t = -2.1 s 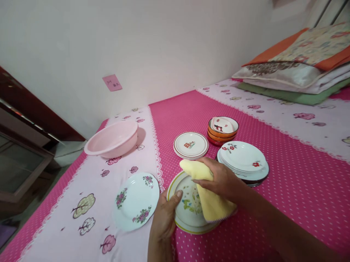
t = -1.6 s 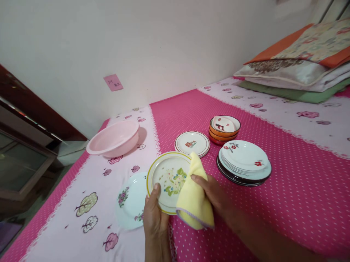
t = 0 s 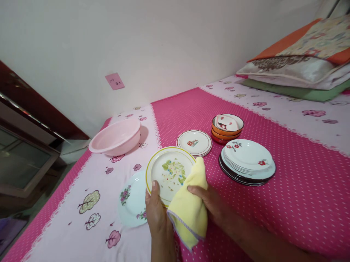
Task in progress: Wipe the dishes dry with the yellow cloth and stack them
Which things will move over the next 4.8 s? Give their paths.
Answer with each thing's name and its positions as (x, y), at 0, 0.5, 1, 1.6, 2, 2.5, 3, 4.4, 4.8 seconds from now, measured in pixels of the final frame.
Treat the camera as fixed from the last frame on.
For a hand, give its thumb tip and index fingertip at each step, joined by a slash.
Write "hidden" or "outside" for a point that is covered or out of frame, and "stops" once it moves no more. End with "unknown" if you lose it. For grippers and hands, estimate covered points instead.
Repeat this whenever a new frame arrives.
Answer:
yellow cloth: (190, 205) (194, 186) (193, 180) (207, 178) (203, 186) (201, 186) (205, 186) (200, 186) (185, 191)
yellow-rimmed plate with green pattern: (171, 177) (176, 182) (171, 174) (190, 179) (177, 175) (183, 176) (183, 172) (179, 172) (162, 173)
left hand: (157, 179)/(154, 174) (157, 182)/(162, 170) (153, 181)/(159, 171) (174, 180)/(182, 169) (159, 181)/(171, 170) (168, 181)/(176, 170) (167, 176)/(174, 164) (160, 180)/(169, 167) (140, 185)/(153, 166)
right hand: (188, 187)/(182, 180) (195, 191)/(182, 177) (195, 186)/(193, 158) (196, 175)/(191, 158) (194, 189)/(183, 173) (188, 190)/(175, 177) (201, 165)/(196, 158) (191, 168)/(195, 151) (183, 198)/(168, 180)

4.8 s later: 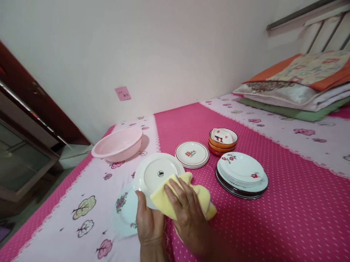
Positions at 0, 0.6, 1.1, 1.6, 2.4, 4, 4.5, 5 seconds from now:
yellow cloth: (180, 198) (187, 209) (179, 225) (177, 219) (179, 216) (188, 234) (182, 221) (177, 210)
yellow-rimmed plate with green pattern: (160, 180) (181, 168) (168, 179) (168, 161) (184, 153) (191, 151) stops
left hand: (138, 190)/(151, 173) (144, 186)/(148, 182) (156, 188)/(155, 187) (158, 170)/(158, 170) (175, 155)/(173, 155) (206, 164)/(202, 160) (206, 165)/(203, 163) (180, 239)/(181, 228)
right hand: (178, 206)/(165, 186) (190, 181)/(184, 170) (178, 200)/(173, 183) (179, 206)/(174, 191) (177, 204)/(173, 188) (188, 183)/(173, 185) unknown

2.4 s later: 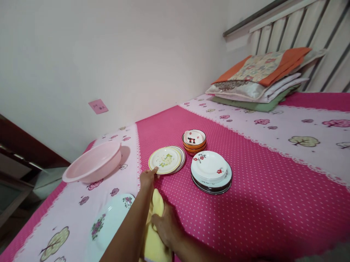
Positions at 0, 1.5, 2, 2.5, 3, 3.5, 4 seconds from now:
yellow cloth: (156, 229) (162, 248) (157, 235) (154, 224) (152, 241) (152, 237) (155, 242)
pale blue plate with purple flowers: (109, 226) (109, 226) (109, 226) (109, 226) (109, 226) (115, 219) (129, 200)
left hand: (154, 164)/(153, 165) (183, 169)/(180, 165) (182, 169)/(180, 167) (150, 257)/(152, 244) (99, 255)/(96, 252) (104, 220)/(108, 217) (127, 218)/(122, 203)
right hand: (154, 218)/(150, 200) (161, 194)/(149, 197) unknown

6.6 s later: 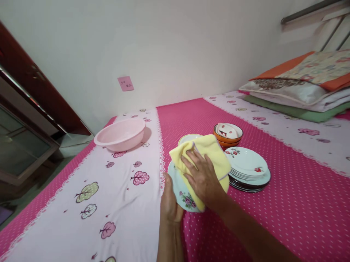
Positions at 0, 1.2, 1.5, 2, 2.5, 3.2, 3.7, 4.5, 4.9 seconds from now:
yellow cloth: (203, 164) (200, 167) (195, 171) (202, 179) (203, 194) (204, 186) (178, 190) (197, 183) (198, 182)
pale blue plate with purple flowers: (189, 184) (185, 180) (179, 175) (179, 180) (204, 218) (180, 187) (164, 170) (171, 177) (165, 170)
left hand: (166, 171)/(179, 162) (158, 172)/(173, 161) (151, 173)/(165, 161) (152, 171)/(167, 164) (192, 188)/(196, 183) (167, 176)/(168, 173) (152, 175)/(151, 175) (153, 175)/(153, 170) (151, 176)/(149, 171)
right hand: (188, 172)/(181, 158) (183, 168)/(178, 153) (192, 162)/(193, 146) (197, 158)/(197, 152) (189, 186)/(181, 170) (192, 167)/(192, 159) (182, 172)/(182, 167) (192, 169)/(188, 160) unknown

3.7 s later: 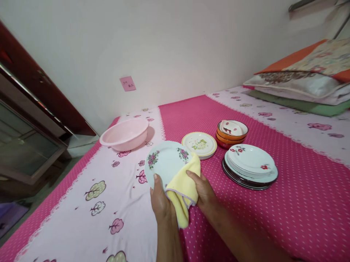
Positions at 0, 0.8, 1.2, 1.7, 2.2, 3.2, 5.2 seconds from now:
yellow cloth: (183, 188) (202, 181) (203, 180) (205, 179) (190, 184) (185, 189) (226, 180)
pale blue plate with purple flowers: (168, 168) (176, 175) (169, 168) (178, 175) (174, 169) (168, 169) hidden
left hand: (157, 174)/(155, 174) (158, 174)/(158, 169) (156, 174)/(154, 169) (160, 172)/(161, 166) (158, 173)/(157, 168) (154, 176)/(157, 174) unknown
right hand: (186, 171)/(186, 165) (196, 167)/(193, 158) unknown

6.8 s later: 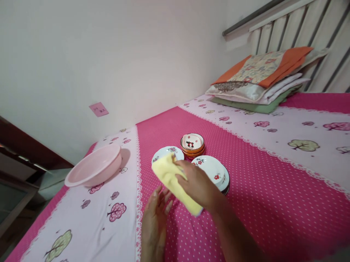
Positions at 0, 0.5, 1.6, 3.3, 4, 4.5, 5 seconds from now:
yellow cloth: (175, 182) (210, 174) (215, 176) stops
pale blue plate with purple flowers: (168, 156) (168, 156) (168, 156) (168, 162) (149, 194) (101, 227) (87, 245)
stack of brown-rimmed plates with red motif: (170, 174) (170, 174) (170, 174) (171, 176) (155, 211) hidden hidden
left hand: (158, 190)/(162, 186) (154, 206)/(153, 201) (120, 238)/(111, 205) (160, 161)/(160, 163) (139, 192)/(142, 192) (100, 230)/(99, 228) (87, 246)/(90, 248)
right hand: (179, 174)/(174, 165) (201, 164)/(200, 162) (188, 195)/(175, 174) (178, 170)/(176, 168) unknown

